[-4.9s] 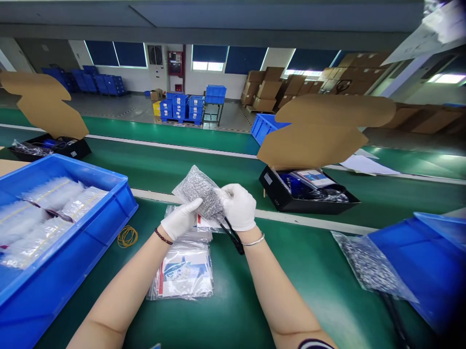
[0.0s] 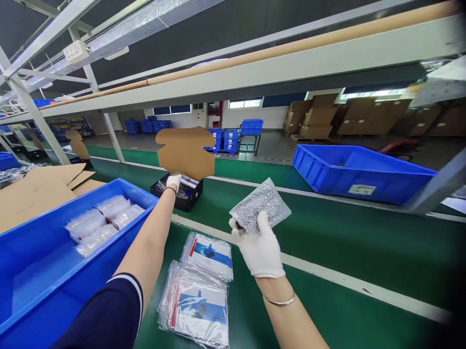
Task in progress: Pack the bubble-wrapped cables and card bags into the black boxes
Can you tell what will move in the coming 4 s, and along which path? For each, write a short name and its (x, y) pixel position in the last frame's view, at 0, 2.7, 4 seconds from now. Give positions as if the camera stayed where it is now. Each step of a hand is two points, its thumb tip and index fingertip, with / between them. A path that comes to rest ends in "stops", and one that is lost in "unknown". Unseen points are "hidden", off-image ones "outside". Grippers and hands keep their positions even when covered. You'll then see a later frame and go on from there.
bubble-wrapped cable: outside outside (241, 261)
blue and white card bag: (187, 181) (230, 198) (230, 198)
blue and white card bag: (210, 255) (220, 255) (260, 306)
left hand: (194, 181)/(190, 180) (210, 207)/(211, 205) (244, 252)/(258, 262)
right hand: (261, 209)/(248, 208) (237, 258)/(239, 258) (259, 270)/(250, 258)

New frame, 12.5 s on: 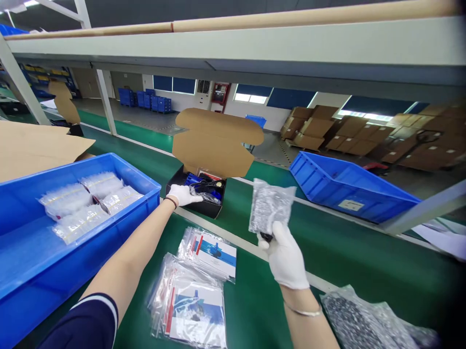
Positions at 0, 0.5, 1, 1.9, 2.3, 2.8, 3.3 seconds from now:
bubble-wrapped cable: (271, 207) (192, 179) hidden hidden hidden hidden hidden
bubble-wrapped cable: hidden hidden hidden hidden (326, 317) (326, 317) (374, 346)
blue and white card bag: (210, 176) hidden hidden (253, 166) (245, 201) (274, 213) (274, 213)
blue and white card bag: (211, 252) (211, 252) (211, 252) (211, 252) (211, 252) (226, 249) (225, 220)
black box with brown lid: (198, 192) (206, 197) (215, 203) (239, 211) (253, 223) stops
right hand: (272, 217)/(265, 218) (188, 182)/(192, 180) (206, 182)/(210, 183) (277, 156)/(279, 155) (235, 207)/(238, 201) (241, 249)/(243, 246) (353, 333)/(367, 331)

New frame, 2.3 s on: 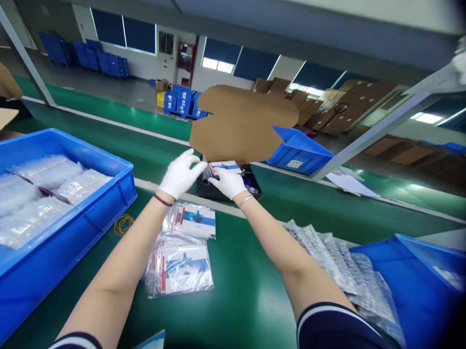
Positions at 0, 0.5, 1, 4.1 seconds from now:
bubble-wrapped cable: (302, 242) (302, 242) (313, 253) (267, 226)
blue and white card bag: (224, 169) (250, 176) stops
blue and white card bag: (194, 219) (209, 215) (208, 189) hidden
left hand: (204, 165)/(201, 166) (202, 195)/(203, 199) (199, 190)/(203, 186) (205, 197)/(206, 199)
right hand: (213, 177)/(216, 171) (222, 212)/(222, 209) (296, 248)/(304, 245) (195, 217)/(209, 182)

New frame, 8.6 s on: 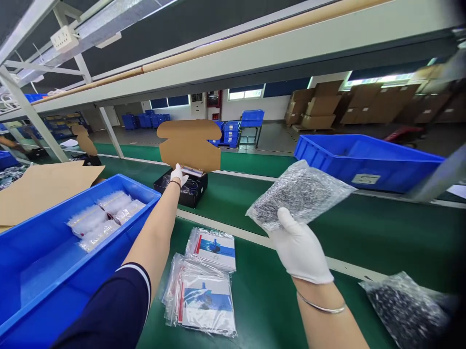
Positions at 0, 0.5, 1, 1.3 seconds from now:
bubble-wrapped cable: (300, 197) (291, 196) (281, 198) (233, 187)
blue and white card bag: (191, 172) (199, 180) stops
black box with brown lid: (182, 186) (190, 190) (204, 196) (207, 199)
left hand: (184, 163)/(186, 168) (213, 200)/(208, 203) (199, 186)/(190, 185) (210, 201)/(196, 196)
right hand: (281, 205)/(274, 195) (284, 201)/(269, 201) (263, 207)/(257, 205) (226, 199)/(227, 195)

